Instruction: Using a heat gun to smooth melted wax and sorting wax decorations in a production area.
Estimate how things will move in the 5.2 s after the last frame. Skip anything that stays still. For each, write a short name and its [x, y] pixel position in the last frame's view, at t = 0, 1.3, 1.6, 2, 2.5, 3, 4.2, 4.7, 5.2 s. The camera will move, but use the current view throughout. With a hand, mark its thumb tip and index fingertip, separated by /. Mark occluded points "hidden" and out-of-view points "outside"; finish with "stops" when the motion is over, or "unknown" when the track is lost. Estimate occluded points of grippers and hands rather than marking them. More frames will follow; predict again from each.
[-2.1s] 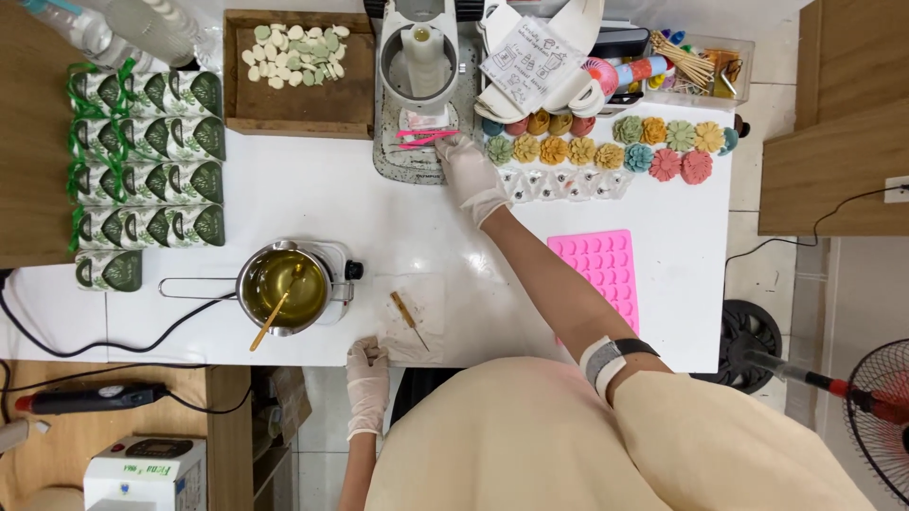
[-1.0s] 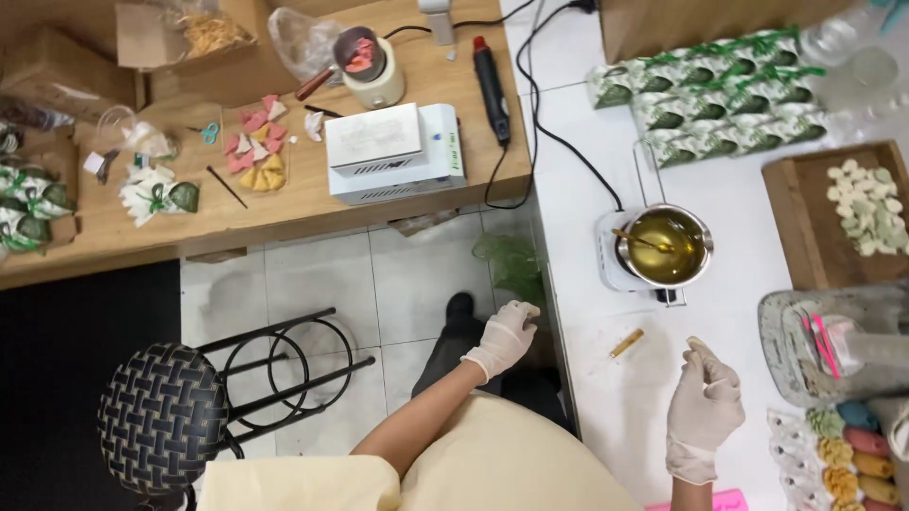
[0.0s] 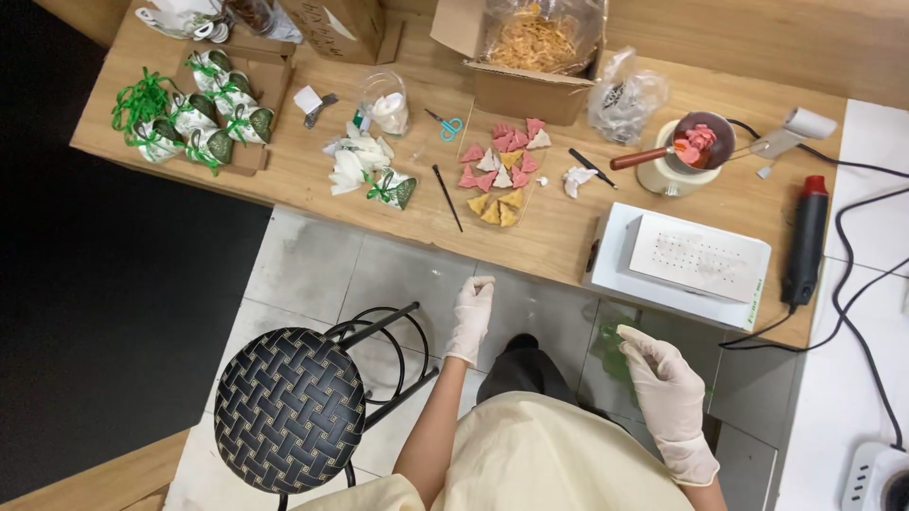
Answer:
crumpled white latex gloves: [357, 159] [357, 159] [369, 129] [340, 112] [280, 134] [269, 94] [277, 99] stops
left hand: [491, 285]/[492, 280] [361, 141]/[361, 130] [350, 100]/[342, 89] [315, 76]/[319, 68] [261, 106]/[263, 112] [286, 103]/[284, 88] [496, 266]/[503, 260] [460, 122]/[461, 116] [470, 115]/[466, 98]
right hand: [628, 350]/[629, 330] [478, 214]/[474, 201] [429, 187]/[425, 180] [424, 189]/[424, 178] [419, 185]/[423, 178] [423, 197]/[425, 188] [570, 464]/[578, 459] [540, 396]/[546, 390] [493, 250]/[499, 246]

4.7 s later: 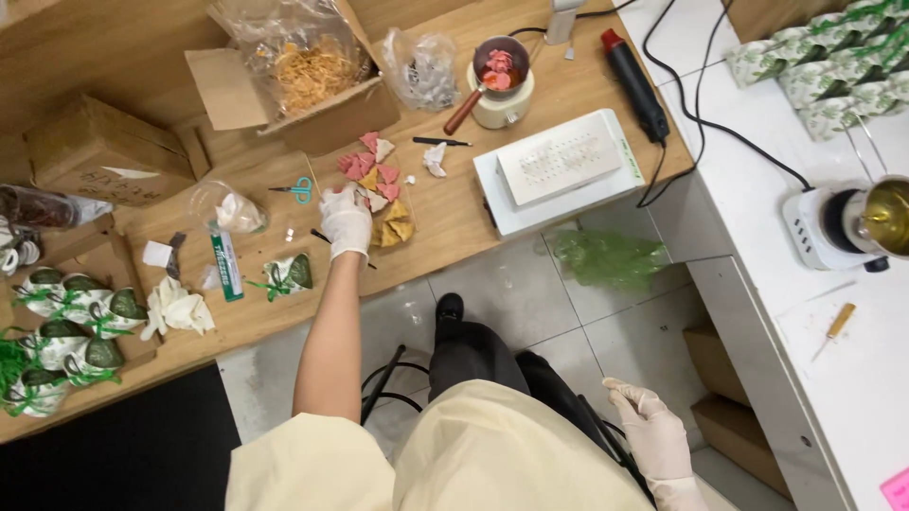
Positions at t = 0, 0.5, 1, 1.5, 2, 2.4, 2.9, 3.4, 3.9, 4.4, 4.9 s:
small translucent plastic scraper: hidden hidden hidden hidden hidden hidden hidden [787, 473] outside outside outside
left hand: [361, 196]/[357, 190] [364, 183]/[349, 169] [375, 196]/[341, 178] [363, 207]/[351, 178] [371, 177]/[336, 159] [381, 178]/[346, 141] [382, 156]/[366, 155] [796, 496]/[791, 491] outside outside [902, 476]/[898, 466]
right hand: [615, 395]/[614, 384] [493, 310]/[494, 301] [488, 294]/[487, 284] [484, 283]/[482, 273] [480, 284]/[480, 275] [480, 293]/[481, 281] [522, 327]/[522, 312] [773, 480]/[762, 469] outside outside outside

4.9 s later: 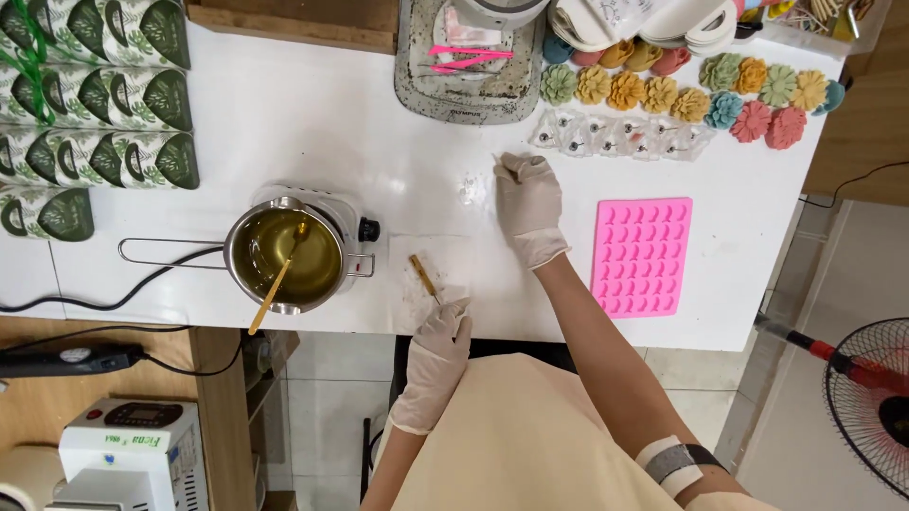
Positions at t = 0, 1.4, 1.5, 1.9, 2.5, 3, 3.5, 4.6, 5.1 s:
small translucent plastic scraper: [504, 166] [499, 126] [486, 121] [445, 113] [424, 109] [469, 212] hidden [506, 180] [487, 153]
left hand: [467, 319]/[463, 304] [465, 330]/[459, 319] [465, 330]/[459, 319] [463, 330]/[457, 320] [461, 333]/[456, 321] [463, 333]/[458, 323] [464, 334]/[459, 320] [454, 285]/[447, 264] [463, 203]/[440, 170]
right hand: [500, 168]/[504, 159] [497, 125]/[499, 119] [484, 124]/[489, 118] [443, 114]/[446, 108] [417, 116]/[421, 114] [492, 210]/[466, 208] [432, 147]/[419, 137] [506, 191]/[509, 184] [487, 158]/[490, 151]

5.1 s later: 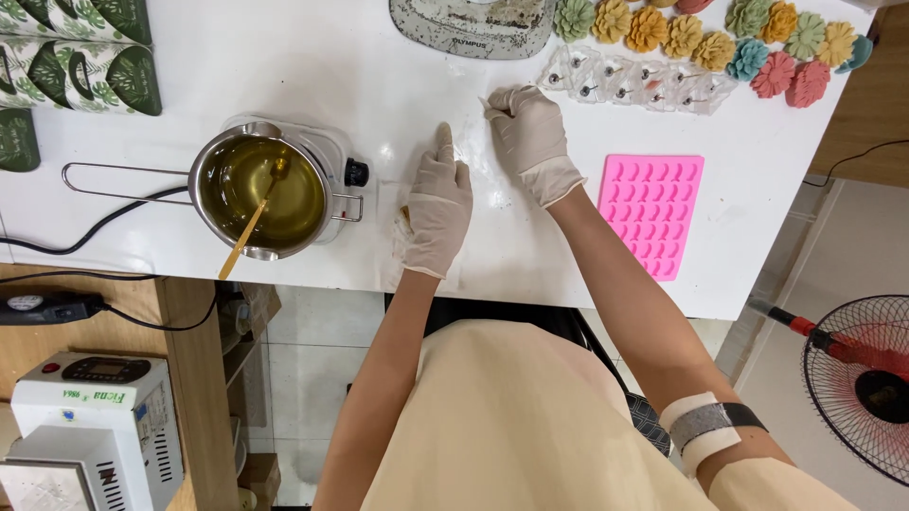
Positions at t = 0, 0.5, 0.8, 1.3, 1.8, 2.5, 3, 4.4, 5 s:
small translucent plastic scraper: [490, 106] [480, 115] [488, 109] [488, 105] [464, 127] [459, 157] [444, 182] [181, 240] [198, 231]
left hand: [460, 164]/[436, 124] [463, 173]/[440, 125] [462, 174]/[444, 125] [462, 177]/[442, 126] [467, 193]/[436, 137] [485, 203]/[441, 147] [450, 232]/[450, 201] [190, 257]/[180, 222] [123, 229]/[168, 192]
right hand: [489, 112]/[493, 105] [483, 118]/[483, 112] [494, 115]/[498, 102] [491, 108]/[498, 105] [473, 131]/[473, 127] [467, 160]/[469, 160] [453, 202]/[456, 192] [190, 253]/[165, 229] [222, 242]/[211, 210]

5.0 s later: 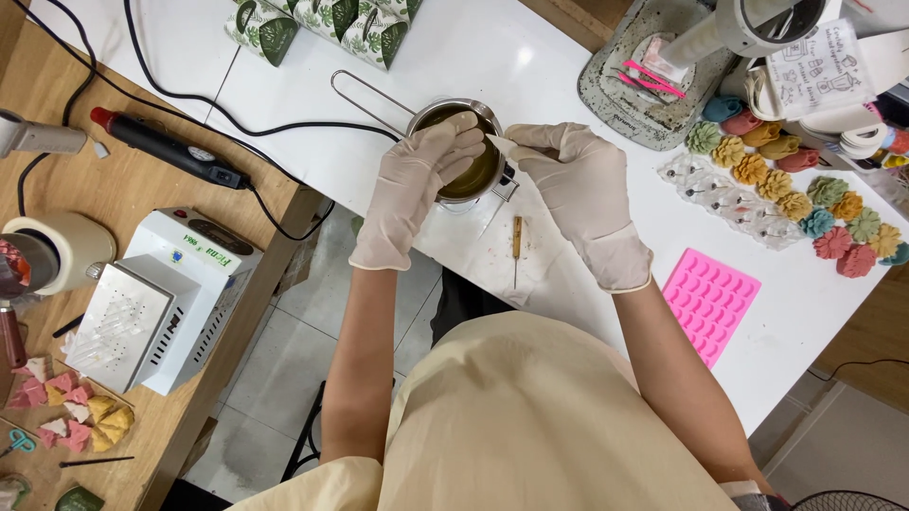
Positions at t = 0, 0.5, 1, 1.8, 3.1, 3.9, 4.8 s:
small translucent plastic scraper: [501, 145] [548, 166] [588, 174] [577, 158] [687, 211] [665, 148] [667, 152]
left hand: [444, 127]/[466, 120] [456, 134]/[462, 130] [465, 134]/[454, 136] [575, 244]/[574, 228] [576, 167]/[571, 162] [583, 150]/[569, 144] [609, 177]/[598, 170]
right hand: [516, 156]/[515, 136] [562, 173]/[563, 156] [603, 183]/[605, 167] [583, 159]/[585, 153] [695, 220]/[701, 209] [666, 152]/[668, 151] [679, 157]/[678, 146]

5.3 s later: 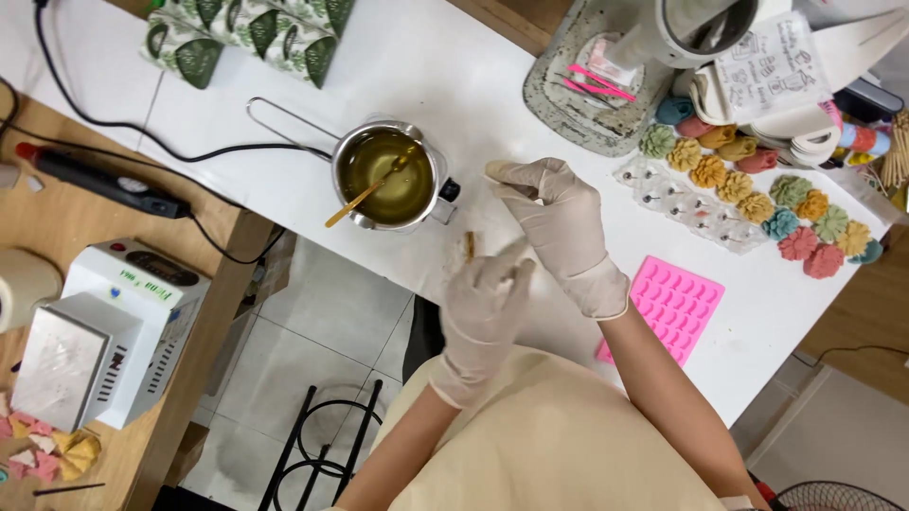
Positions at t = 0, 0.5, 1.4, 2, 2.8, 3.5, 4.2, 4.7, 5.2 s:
small translucent plastic scraper: [496, 183] [371, 192] [611, 252] [623, 246] [615, 237] [484, 121] [442, 97] [441, 93] [452, 83]
left hand: [528, 267]/[521, 249] [370, 202]/[358, 189] [555, 231]/[552, 215] [517, 153]/[510, 145] [566, 201]/[566, 202] [370, 175]/[361, 169] [340, 230]/[325, 230] [344, 243]/[334, 233] [343, 246]/[332, 241]
right hand: [500, 191]/[497, 168] [393, 212]/[366, 186] [610, 259]/[615, 247] [630, 256]/[636, 240] [626, 246]/[627, 235] [483, 121]/[485, 112] [445, 99]/[439, 95] [444, 100]/[443, 97] [455, 89]/[446, 74]

